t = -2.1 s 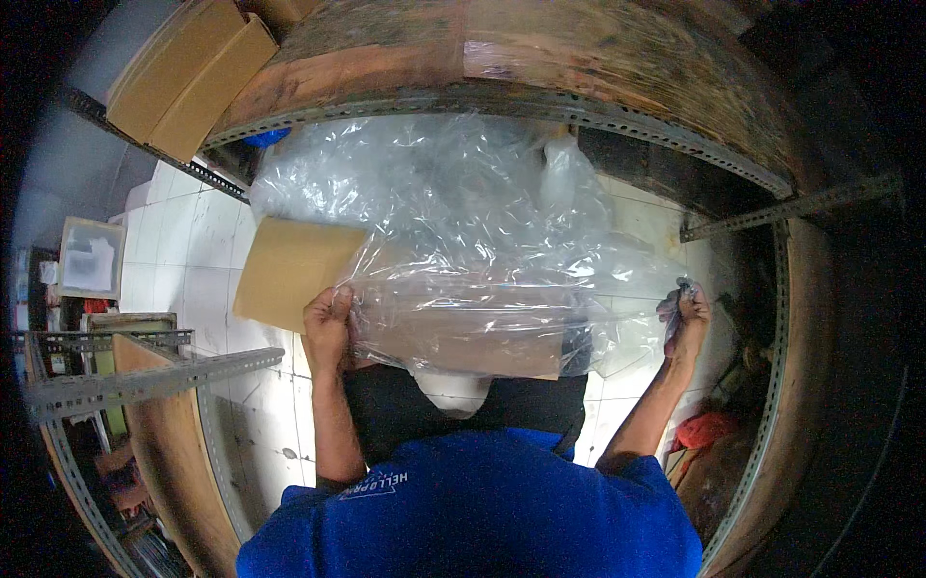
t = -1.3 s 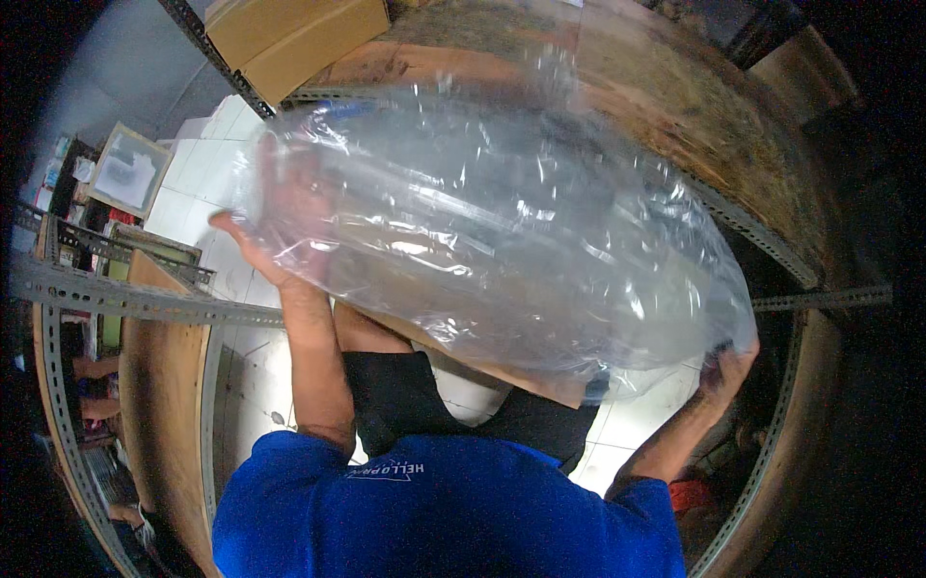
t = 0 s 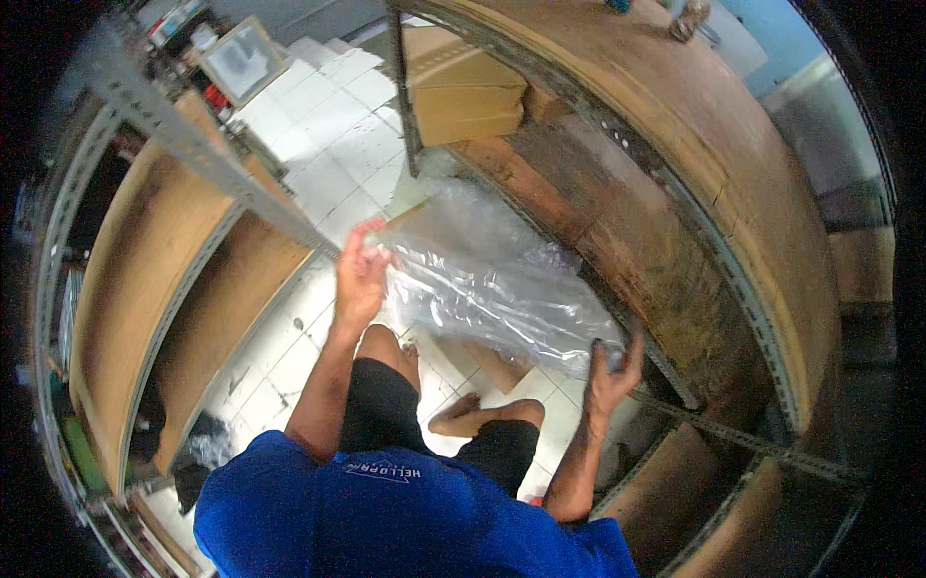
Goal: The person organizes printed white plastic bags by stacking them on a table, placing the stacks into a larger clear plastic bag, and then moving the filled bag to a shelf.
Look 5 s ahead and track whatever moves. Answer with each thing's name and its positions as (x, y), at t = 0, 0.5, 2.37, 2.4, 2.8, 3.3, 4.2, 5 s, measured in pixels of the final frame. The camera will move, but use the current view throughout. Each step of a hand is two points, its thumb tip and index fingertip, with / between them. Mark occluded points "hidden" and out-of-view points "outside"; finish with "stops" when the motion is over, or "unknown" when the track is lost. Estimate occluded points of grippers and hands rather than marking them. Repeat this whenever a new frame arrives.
clear plastic bag: (495, 303) (341, 465) hidden outside outside outside hidden hidden
left hand: (385, 261)/(381, 224) (334, 509)/(330, 496) outside outside outside outside outside outside
right hand: (599, 345)/(634, 323) (517, 448)/(504, 436) outside outside outside outside outside unknown

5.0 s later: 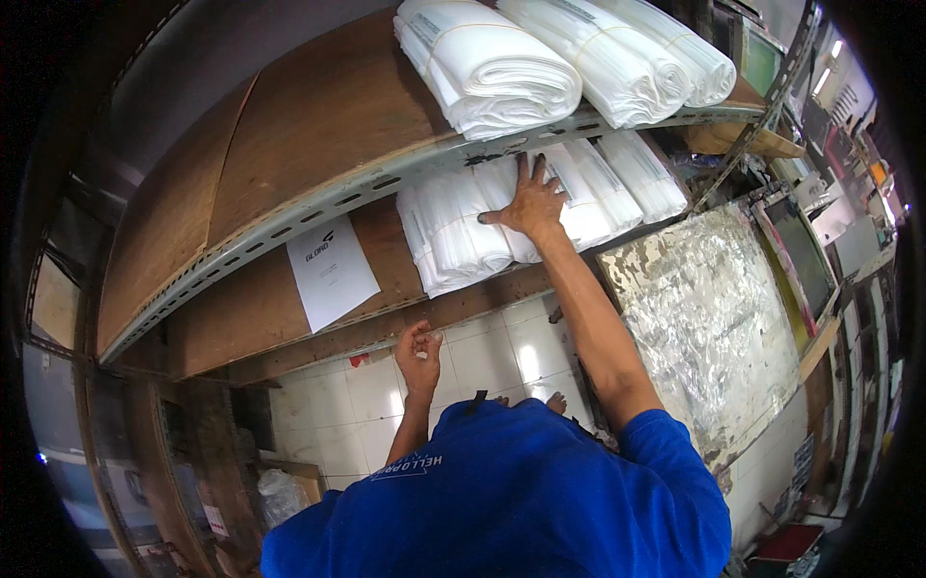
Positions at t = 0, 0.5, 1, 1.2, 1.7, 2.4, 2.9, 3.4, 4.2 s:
clear plastic bag: (716, 311) (716, 311) (716, 311) (716, 311) (718, 331) (724, 330) (719, 334) (718, 335) (741, 329)
rolled bundle of printed white bags: (524, 210) (538, 211) (638, 374) (661, 463) (679, 480) (686, 478) (667, 498) (667, 490) (680, 441)
left hand: (438, 335)/(426, 325) (480, 328)/(478, 302) (561, 351)/(562, 342) (642, 376)/(652, 362) (648, 386)/(660, 377) (673, 395)/(685, 383) (690, 412)/(694, 405) (698, 410)/(695, 406) (742, 395)/(753, 381)
right hand: (487, 221)/(527, 154) (535, 193)/(565, 155) (656, 411)/(661, 369) (664, 494)/(666, 469) (675, 518)/(676, 492) (684, 510)/(685, 484) (660, 526)/(665, 500) (657, 523)/(663, 496) (679, 466)/(683, 447)

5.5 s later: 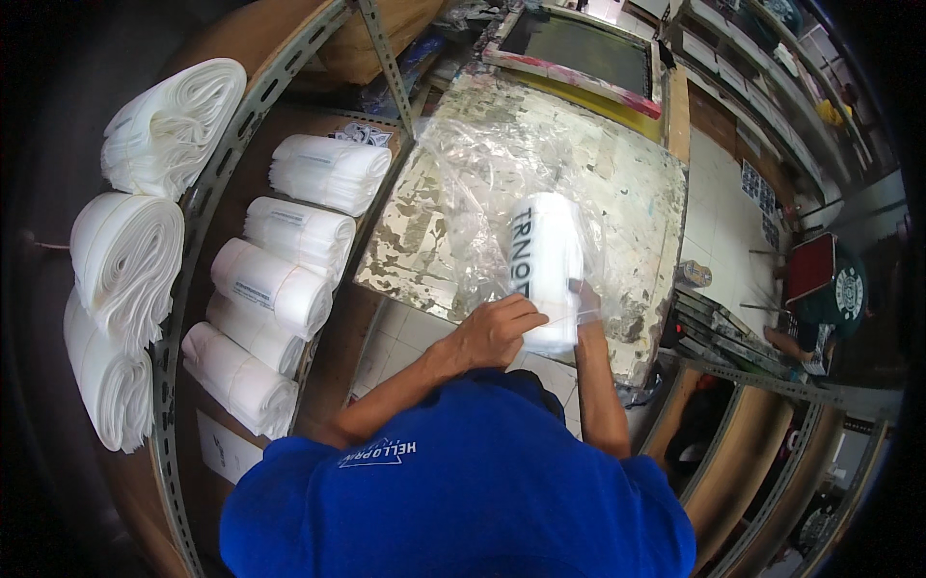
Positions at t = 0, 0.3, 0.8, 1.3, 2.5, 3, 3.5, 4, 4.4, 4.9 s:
clear plastic bag: (521, 231) (540, 240) (541, 221) (549, 227) (556, 245) (557, 216) stops
rolled bundle of printed white bags: (547, 272) (538, 211) (535, 150) (541, 147) stops
rolled bundle of printed white bags: (239, 376) (239, 376) (239, 376) (239, 376) (239, 376) (239, 376) (235, 422) (250, 385) (258, 397) (561, 372)
left hand: (514, 331)/(540, 319) (496, 338)/(526, 324) (520, 337)/(524, 302) (508, 315)/(506, 316) (490, 344)/(488, 337) (403, 372)/(400, 364) (316, 430)/(317, 424) (295, 416)/(306, 387) (344, 452)/(351, 438) (474, 360)/(469, 327)
right hand: (569, 281)/(558, 266) (564, 213)/(556, 205) (534, 138)/(532, 143) (538, 141)/(541, 151) (629, 326)/(630, 317) (419, 310)/(417, 264) (237, 407)/(218, 358) (236, 368)/(227, 339) (276, 367)/(247, 317) (596, 411)/(596, 355)

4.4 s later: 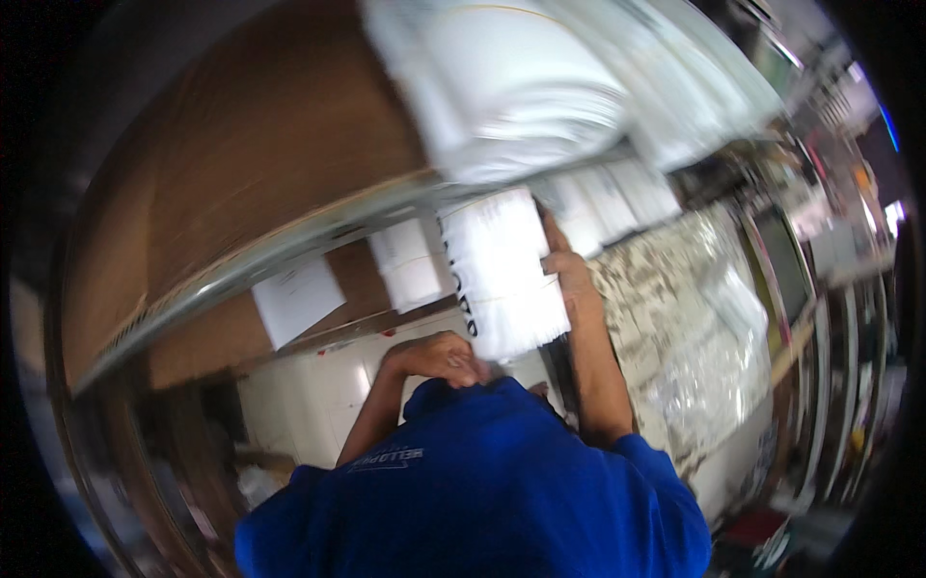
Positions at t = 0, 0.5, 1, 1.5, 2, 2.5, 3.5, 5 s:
clear plastic bag: (709, 354) (709, 354) (709, 351) (736, 352) (736, 345) (724, 347) (705, 364) hidden
rolled bundle of printed white bags: (503, 275) (645, 444) (614, 502) (665, 414) (700, 337) (709, 322) (710, 323) hidden
left hand: (472, 382)/(481, 373) (629, 393)/(645, 369) (672, 388)/(670, 383) (702, 396)/(702, 394) (683, 402)/(690, 397) (656, 378)/(661, 371) (629, 409)/(628, 394) (414, 501)/(420, 497)
right hand: (547, 270)/(525, 200) (654, 485)/(667, 450) (617, 529)/(621, 504) (682, 445)/(672, 423) (704, 345)/(708, 340) (718, 326)/(722, 336) (689, 423)/(698, 422) (315, 448)/(313, 436)

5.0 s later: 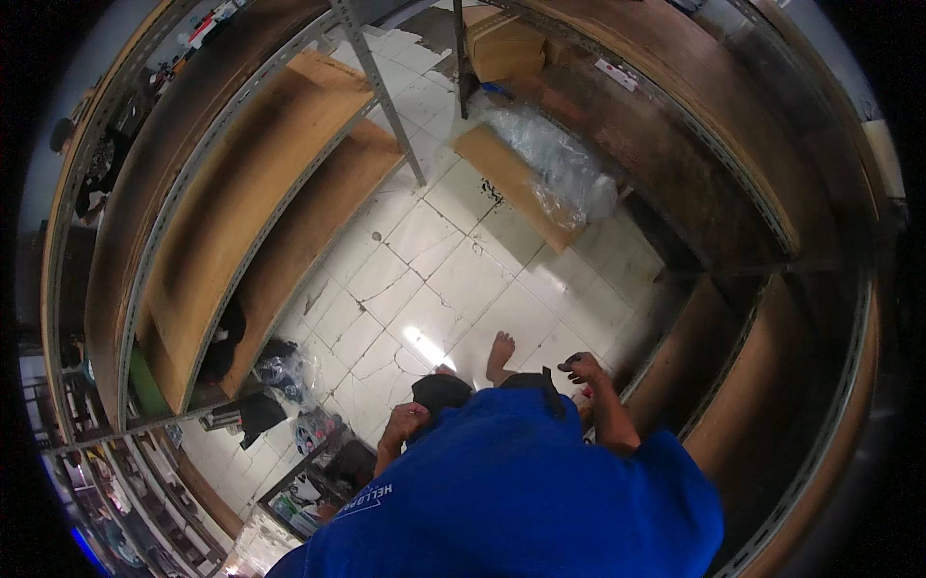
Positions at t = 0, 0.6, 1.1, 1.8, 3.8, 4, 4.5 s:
clear plastic bag: hidden hidden hidden (551, 175) (543, 174) (534, 165) (566, 144)
left hand: (430, 415)/(428, 412) (409, 311)/(406, 316) (439, 242)/(425, 251) (517, 160)/(515, 141) (506, 144)/(523, 147) (502, 143)/(512, 140) (526, 100)/(530, 98)
right hand: (559, 365)/(566, 365) (548, 258)/(560, 248) (538, 162)/(547, 151) (537, 163)/(544, 162) (612, 221)/(621, 213) (604, 224)/(620, 211) (614, 169)/(617, 167)

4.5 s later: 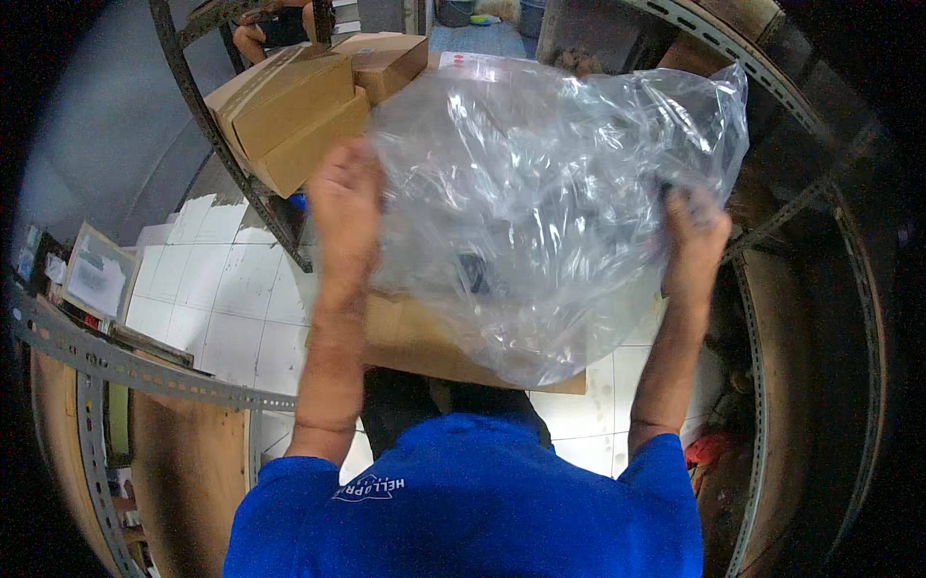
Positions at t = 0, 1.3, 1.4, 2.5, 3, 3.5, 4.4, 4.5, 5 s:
clear plastic bag: (543, 210) (532, 259) (549, 259) (652, 348) (516, 140) outside hidden hidden hidden
left hand: (382, 162)/(389, 151) (458, 358)/(469, 331) (458, 323)/(473, 300) (536, 277)/(540, 264) (156, 166)/(106, 199) unknown
right hand: (665, 200)/(662, 191) (596, 349)/(591, 322) (633, 339)/(627, 308) (797, 394)/(806, 375) (787, 105)/(755, 87) (570, 404)/(527, 423) unknown

